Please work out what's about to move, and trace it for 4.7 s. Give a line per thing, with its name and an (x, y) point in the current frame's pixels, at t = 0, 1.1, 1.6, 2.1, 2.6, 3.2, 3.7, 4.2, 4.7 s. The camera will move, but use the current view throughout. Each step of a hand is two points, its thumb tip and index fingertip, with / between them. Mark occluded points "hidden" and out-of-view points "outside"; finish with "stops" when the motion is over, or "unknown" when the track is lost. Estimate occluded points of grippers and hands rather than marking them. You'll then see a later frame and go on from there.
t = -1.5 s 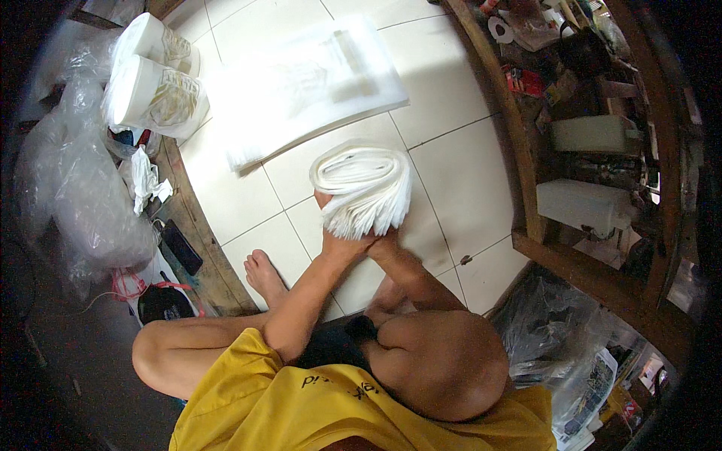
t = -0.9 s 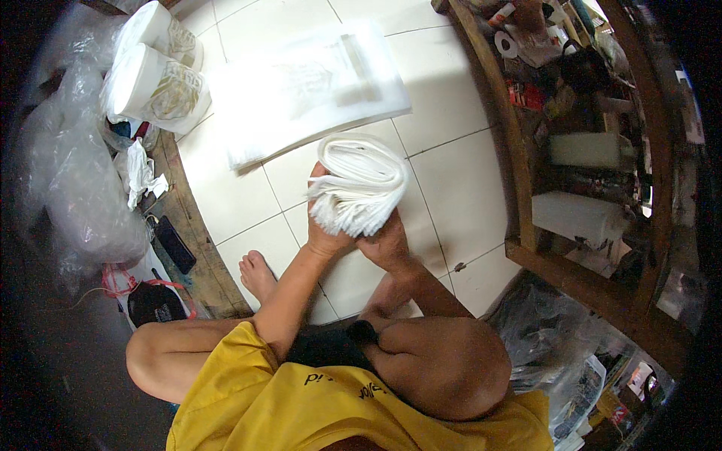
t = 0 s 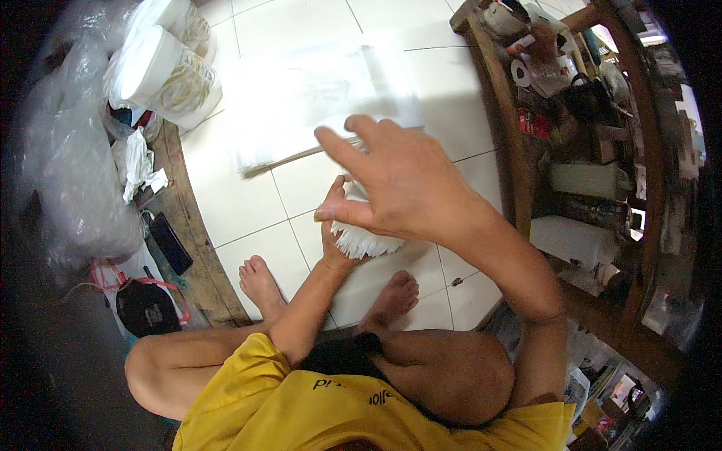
stack of white printed plastic bags: (365, 231) (362, 207) (369, 205) (372, 197) (368, 196) (367, 184) (372, 166) stops
left hand: (384, 214)/(355, 168) (381, 219)/(362, 175) (379, 230)/(353, 184) (393, 224)/(343, 170) (387, 224)/(344, 173) (388, 210)/(344, 161) (378, 209)/(345, 162) (392, 217)/(383, 177) (383, 213)/(373, 176)
right hand: (325, 214)/(329, 142) (325, 182)/(336, 117) (318, 158)/(338, 75) (327, 151)/(337, 66) (326, 149)/(348, 62) (341, 140)/(369, 75) (394, 216)/(408, 157) (386, 212)/(395, 178) (375, 234)/(379, 194)

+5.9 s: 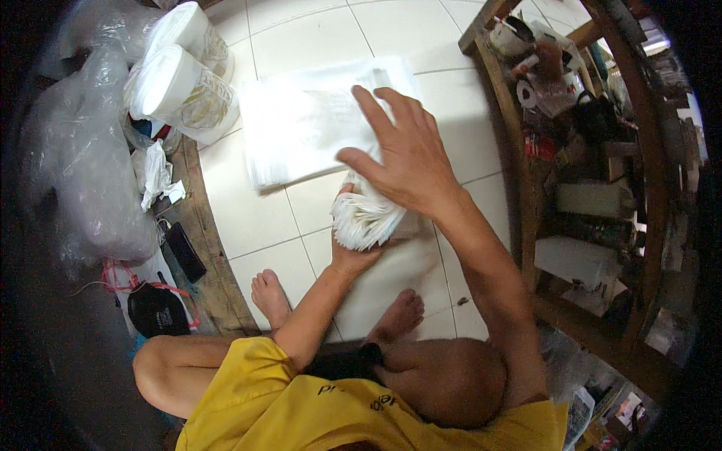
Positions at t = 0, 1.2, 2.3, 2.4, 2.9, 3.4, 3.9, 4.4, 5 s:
stack of white printed plastic bags: (370, 209) (385, 241) (357, 236) (355, 236) (360, 241) (362, 240) (370, 226) (383, 186) (389, 201)
left hand: (390, 228)/(375, 195) (408, 229)/(383, 224) (418, 233)/(411, 216) (396, 249)/(392, 229) (302, 250)/(277, 245) (305, 241)/(292, 237) (305, 239)/(301, 232) (316, 220)/(307, 197) (329, 231)/(326, 210)
right hand: (343, 155)/(368, 91) (397, 249)/(410, 211) (418, 223)/(424, 211) (419, 223)/(425, 212) (427, 227)/(430, 212) (423, 221)/(426, 208) (441, 234)/(452, 212) (438, 246)/(463, 226) (446, 242)/(458, 227)

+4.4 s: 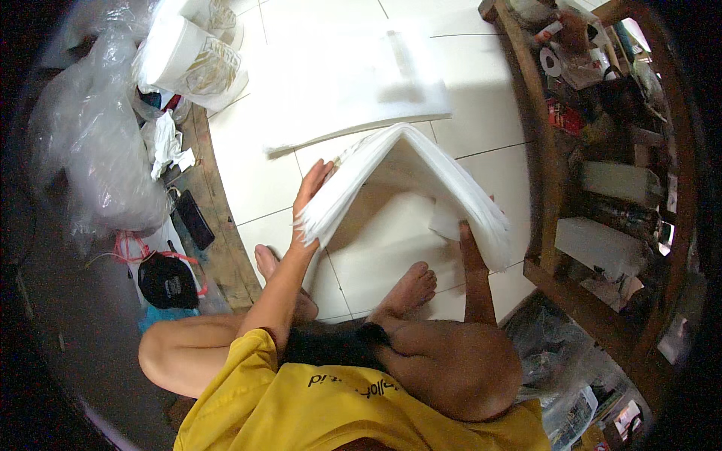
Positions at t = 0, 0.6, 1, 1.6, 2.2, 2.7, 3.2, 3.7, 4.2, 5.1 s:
stack of white printed plastic bags: (399, 152) (405, 169) (368, 116) (349, 87) (342, 85) (352, 92) (346, 84) (344, 87) (346, 89) (349, 86)
left hand: (328, 185)/(320, 162) (341, 197)/(339, 175) (286, 138)/(287, 143) (282, 100)/(273, 111) (276, 90)/(254, 78) (360, 112)/(349, 73) (361, 115)/(348, 74) (354, 116)/(340, 72) (343, 86)/(333, 56) (293, 96)/(267, 102)
right hand: (455, 219)/(483, 200) (464, 216)/(477, 202) (454, 85)/(455, 79) (407, 53)/(418, 53) (415, 62)/(432, 53) (407, 60)/(425, 48) (340, 87)/(352, 52) (343, 107)/(347, 72) (346, 108)/(350, 72) (411, 58)/(431, 65)

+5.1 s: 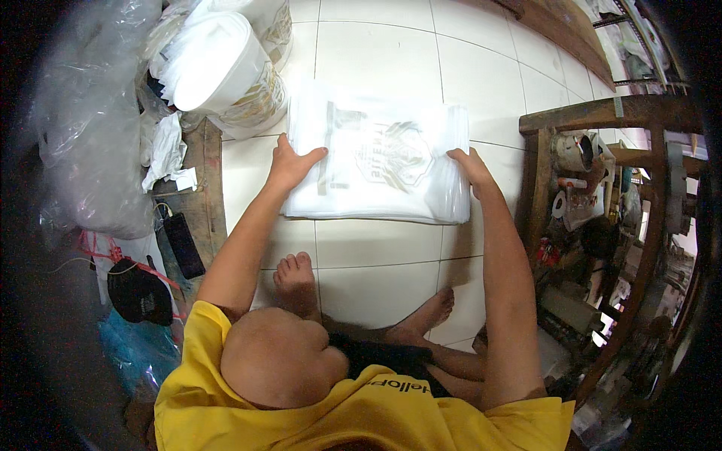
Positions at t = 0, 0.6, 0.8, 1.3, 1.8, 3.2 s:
stack of white printed plastic bags: (378, 156) (379, 159) (381, 157) (366, 160) (374, 161) (373, 172)
left hand: (323, 151)/(287, 138) (326, 153)/(295, 141) (327, 154)/(298, 143) (321, 158)/(300, 146) (323, 164)/(301, 151) (307, 169)/(272, 151)
right hand: (445, 148)/(454, 151) (446, 150)/(448, 148) (443, 149)/(467, 144) (421, 145)/(453, 124) (436, 143)/(457, 136) (444, 148)/(459, 136)

